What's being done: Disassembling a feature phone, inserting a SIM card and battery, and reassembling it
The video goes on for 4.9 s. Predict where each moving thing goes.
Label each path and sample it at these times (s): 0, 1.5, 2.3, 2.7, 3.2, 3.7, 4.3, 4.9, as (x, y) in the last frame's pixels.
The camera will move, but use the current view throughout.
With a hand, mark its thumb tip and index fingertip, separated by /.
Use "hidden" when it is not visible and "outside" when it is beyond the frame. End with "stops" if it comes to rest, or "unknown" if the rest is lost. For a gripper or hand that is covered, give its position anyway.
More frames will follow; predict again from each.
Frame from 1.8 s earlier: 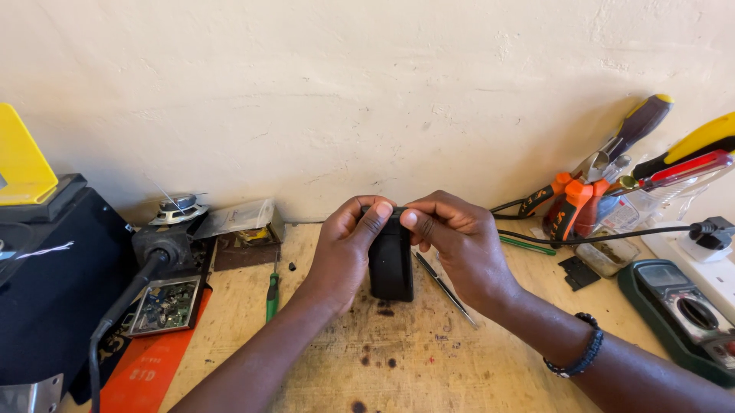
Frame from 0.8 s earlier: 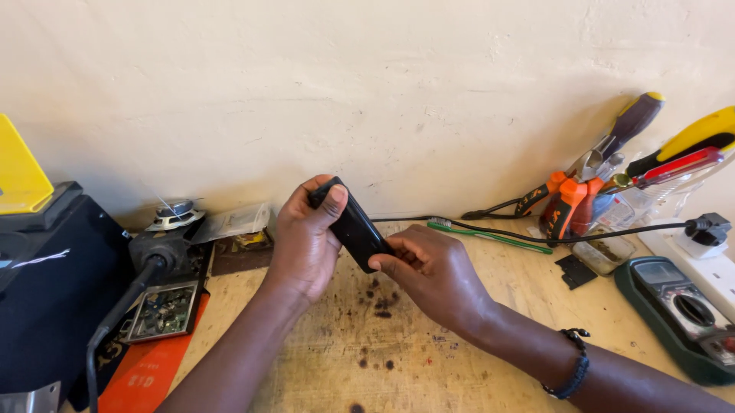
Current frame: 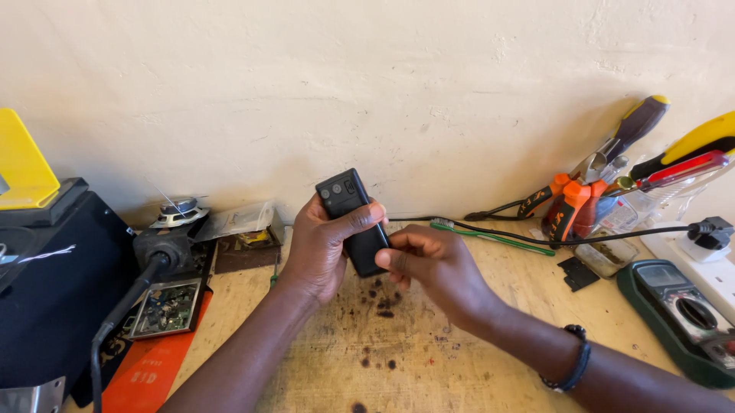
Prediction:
black feature phone: (355, 223) (382, 233) (378, 234) (386, 234) stops
left hand: (376, 211)/(364, 190) (360, 201)/(369, 184) (355, 195)/(359, 177) (373, 200)/(377, 192) stops
right hand: (382, 255)/(381, 258) (400, 224)/(391, 211) (385, 239)/(368, 227) (397, 250)/(378, 233) stops

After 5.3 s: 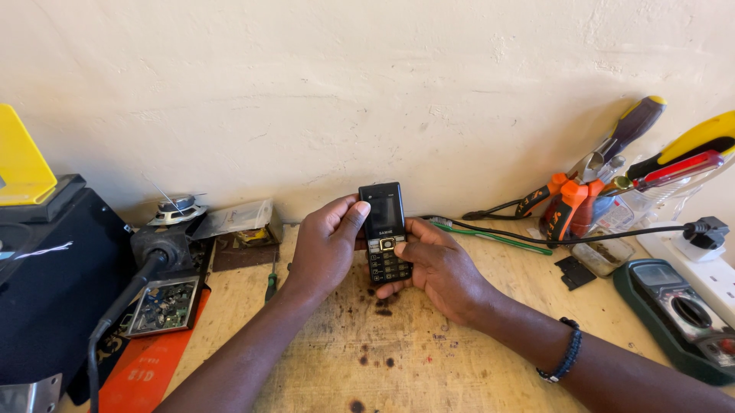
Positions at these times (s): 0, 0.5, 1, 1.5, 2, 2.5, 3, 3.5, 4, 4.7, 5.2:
black feature phone: (386, 234) (386, 234) (386, 234) (385, 234) (384, 235) (384, 236) (385, 235) (379, 246) (380, 265) (390, 288) (390, 288)
left hand: (367, 204)/(377, 190) (366, 203)/(376, 189) (366, 203)/(375, 189) (366, 204)/(376, 190) (363, 206)/(375, 191) (364, 206)/(377, 191) (364, 205)/(376, 193) (363, 202)/(369, 201) (362, 214)/(369, 217) (373, 232)/(376, 234) (384, 243)/(383, 247)
right hand: (396, 250)/(376, 231) (396, 250)/(376, 232) (397, 250)/(377, 231) (395, 253)/(377, 232) (401, 277)/(375, 227) (401, 278)/(375, 228) (400, 279)/(375, 228) (378, 248)/(368, 238) (391, 237)/(390, 228) (416, 242)/(408, 233) (440, 249)/(435, 249)

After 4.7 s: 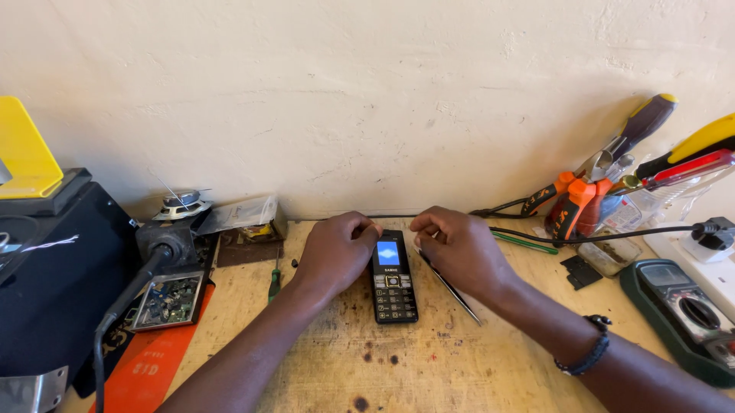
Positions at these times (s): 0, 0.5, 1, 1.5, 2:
left hand: (379, 228)/(381, 230) (389, 239)/(388, 243) (386, 236)/(384, 240) (368, 217)/(352, 218) (376, 226)/(380, 229)
right hand: (422, 239)/(413, 230) (445, 246)/(440, 246) (444, 224)/(438, 226) (451, 210)/(436, 212) (433, 217)/(420, 213)

